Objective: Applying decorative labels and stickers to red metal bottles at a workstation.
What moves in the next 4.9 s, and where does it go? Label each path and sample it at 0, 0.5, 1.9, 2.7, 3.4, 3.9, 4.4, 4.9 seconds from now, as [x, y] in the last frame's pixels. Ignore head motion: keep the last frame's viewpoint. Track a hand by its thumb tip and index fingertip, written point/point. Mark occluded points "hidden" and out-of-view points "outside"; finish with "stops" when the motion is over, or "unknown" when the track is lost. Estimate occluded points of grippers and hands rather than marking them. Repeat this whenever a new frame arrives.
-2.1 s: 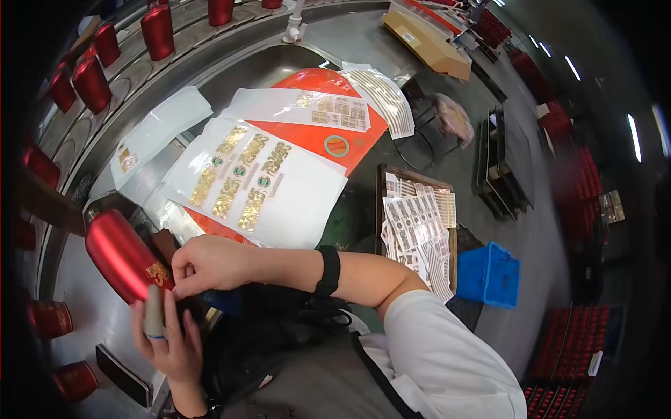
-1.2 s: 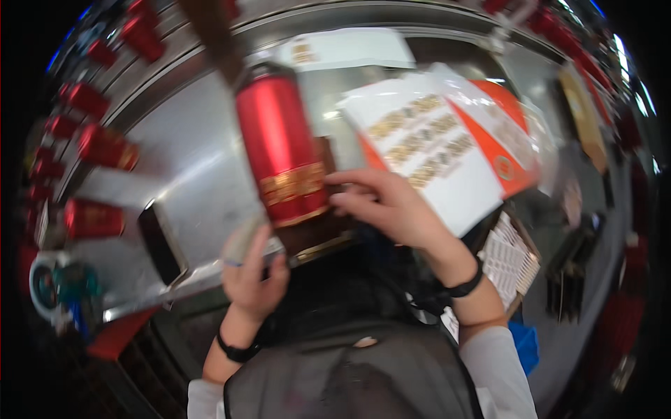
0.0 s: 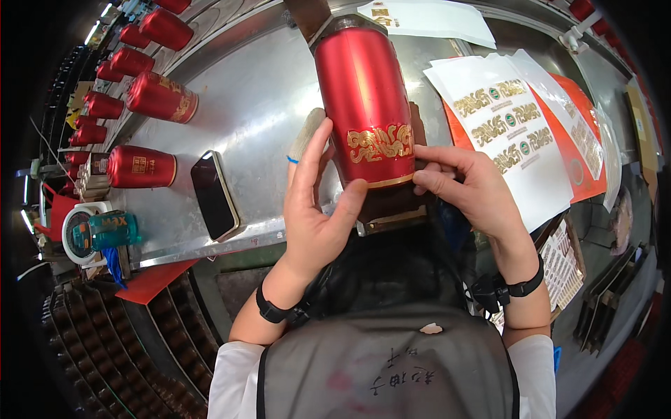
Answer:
red metal bottle with gold decals: [365, 105] [364, 105] [364, 102] [338, 108] [336, 107] [359, 106] stops
blue plastic scraper: [453, 222] [453, 224] [453, 222] [408, 173] [428, 185] [436, 193] [429, 195] [431, 192]
left hand: [362, 183]/[330, 127] [372, 176]/[327, 119] [377, 207]/[395, 194] [348, 171]/[298, 117] [336, 174]/[303, 123] [361, 179]/[313, 120] [377, 190]/[334, 107] [384, 182]/[364, 102]
right hand: [417, 177]/[409, 154] [418, 177]/[408, 152] [418, 174]/[409, 154] [402, 189]/[408, 167] [421, 194]/[426, 180] [430, 196]/[434, 180] [419, 197]/[425, 177] [417, 191]/[424, 174]

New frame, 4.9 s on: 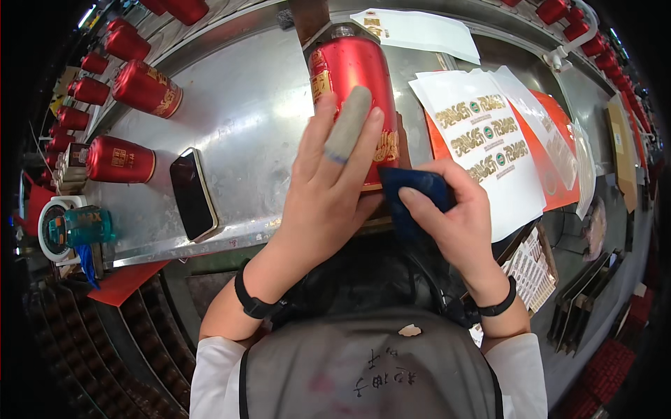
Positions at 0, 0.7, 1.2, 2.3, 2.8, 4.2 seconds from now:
red metal bottle with gold decals: [354, 108] [346, 116] [347, 119] [339, 128] [349, 122] [358, 111]
blue plastic scraper: [415, 198] [426, 196] [502, 161] [549, 122] [531, 92] [410, 115]
square gold character decal: hidden hidden hidden hidden [504, 77] [371, 91]
left hand: [368, 188]/[361, 108] [349, 193]/[303, 123] [347, 216]/[371, 209] [358, 214]/[365, 179] [368, 199]/[343, 118] [368, 126]/[309, 76]
right hand: [402, 196]/[409, 180] [415, 197]/[419, 185] [505, 149]/[502, 133] [529, 116]/[505, 77] [508, 91]/[495, 77] [365, 73]/[378, 69]

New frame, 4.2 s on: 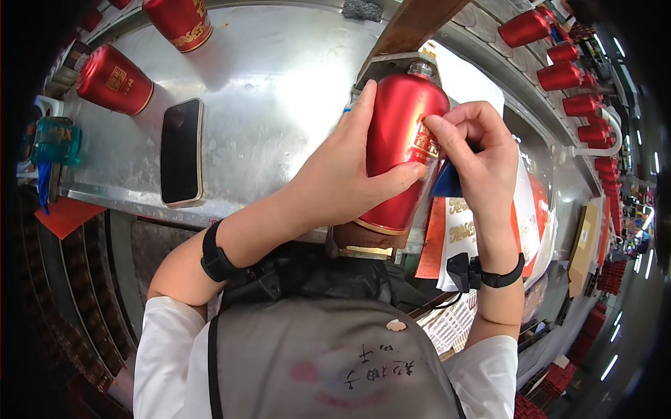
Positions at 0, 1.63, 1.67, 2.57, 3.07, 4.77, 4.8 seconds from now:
blue plastic scraper: [448, 182] [444, 192] [444, 192] [444, 192] [449, 185] [492, 106] [479, 123]
square gold character decal: [426, 141] [412, 137] [411, 137] [415, 136] [416, 141] [403, 150] [401, 150]
left hand: [405, 169]/[370, 88] [417, 145]/[401, 100] [416, 148]/[401, 100] [416, 132]/[404, 97] [411, 139]/[394, 96] [401, 191]/[372, 93] [400, 195]/[369, 94]
right hand: [431, 124]/[441, 125] [425, 132]/[432, 100] [425, 133]/[432, 101] [427, 135]/[433, 104] [445, 127]/[432, 107] [465, 132]/[463, 100] [471, 133]/[469, 100]

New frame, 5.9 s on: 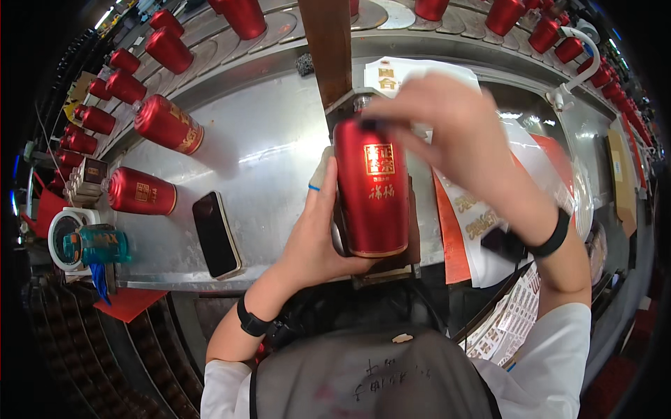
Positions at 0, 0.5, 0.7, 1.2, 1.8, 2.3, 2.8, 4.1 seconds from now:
red metal bottle with gold decals: [371, 185] [368, 181] [367, 178] [368, 178] [361, 182] [344, 184] [333, 186] [329, 178]
blue plastic scraper: [380, 125] [399, 138] [406, 143] [419, 153] [419, 161] [401, 165] [389, 179] [393, 167]
square gold character decal: [380, 168] [363, 164] [358, 160] [350, 160] hidden hidden hidden [333, 154]
left hand: [371, 255]/[331, 156] [366, 249]/[331, 152] [365, 254]/[332, 159] [334, 262]/[356, 260] [334, 260]/[356, 262] [319, 263]/[339, 266] [306, 265]/[328, 267] [302, 267]/[328, 264]
right hand: [400, 123]/[388, 110] [393, 161]/[374, 145] [388, 318]/[375, 296] [383, 128]/[371, 145] [366, 137]/[364, 147] [333, 139]/[346, 152] [304, 152]/[314, 149] [324, 149]/[332, 150]

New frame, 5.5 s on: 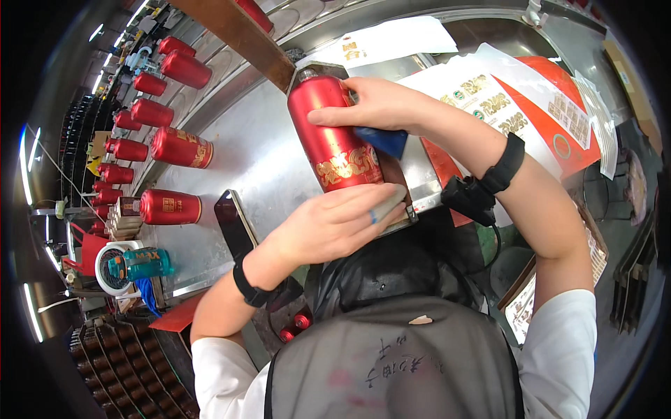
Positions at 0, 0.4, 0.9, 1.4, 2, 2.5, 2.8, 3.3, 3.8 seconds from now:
red metal bottle with gold decals: [334, 133] [344, 148] [192, 323] [251, 337] [272, 349] hidden hidden hidden hidden
blue plastic scraper: [384, 140] [400, 148] [282, 164] [540, 251] [626, 296] [553, 345] [528, 336] [534, 344] [627, 353]
sheet of small gold decals: hidden hidden hidden hidden [568, 288] [568, 288] [568, 287] [570, 286] [619, 213]
left hand: [365, 222]/[391, 206] [323, 115]/[325, 113] [194, 324]/[169, 308] [255, 330]/[240, 338] [273, 343]/[268, 344] [223, 318]/[219, 318] [174, 301]/[171, 301] [134, 254]/[133, 247] [144, 262]/[131, 242]
right hand: [309, 125]/[327, 104] [326, 129]/[339, 108] [290, 212]/[309, 141] [278, 253]/[292, 225] [616, 250]/[608, 259] [549, 324]/[550, 326] [526, 316]/[541, 320] [537, 323]/[539, 326] [633, 299]/[634, 289]

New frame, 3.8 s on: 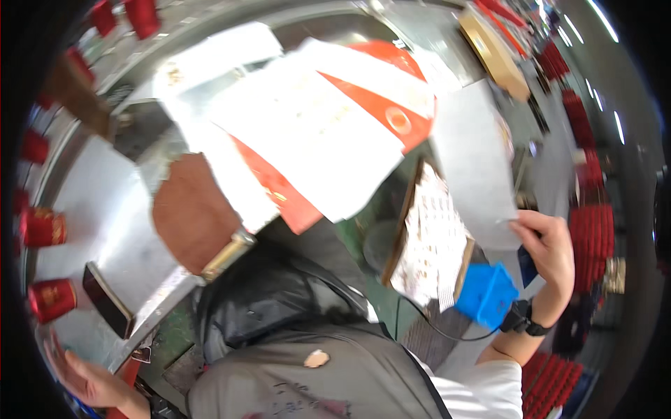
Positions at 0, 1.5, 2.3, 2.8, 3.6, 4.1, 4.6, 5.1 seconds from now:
blue plastic scraper: [527, 264] outside [223, 181] [249, 97] [229, 57] [209, 65] [198, 55] [149, 117]
plain red metal bottle: hidden hidden [148, 224] [148, 199] [160, 184] [148, 191] [153, 192] [146, 200]
gold two-character logo decal: [173, 74] [173, 74] [173, 74] [173, 74] [210, 76] [185, 81] [159, 58] [77, 171]
right hand: [511, 225]/[510, 218] outside [149, 194]/[155, 161] [188, 92]/[190, 82] [206, 65]/[214, 53] [185, 66]/[189, 61] [165, 49]/[173, 46] [114, 128]/[118, 129]

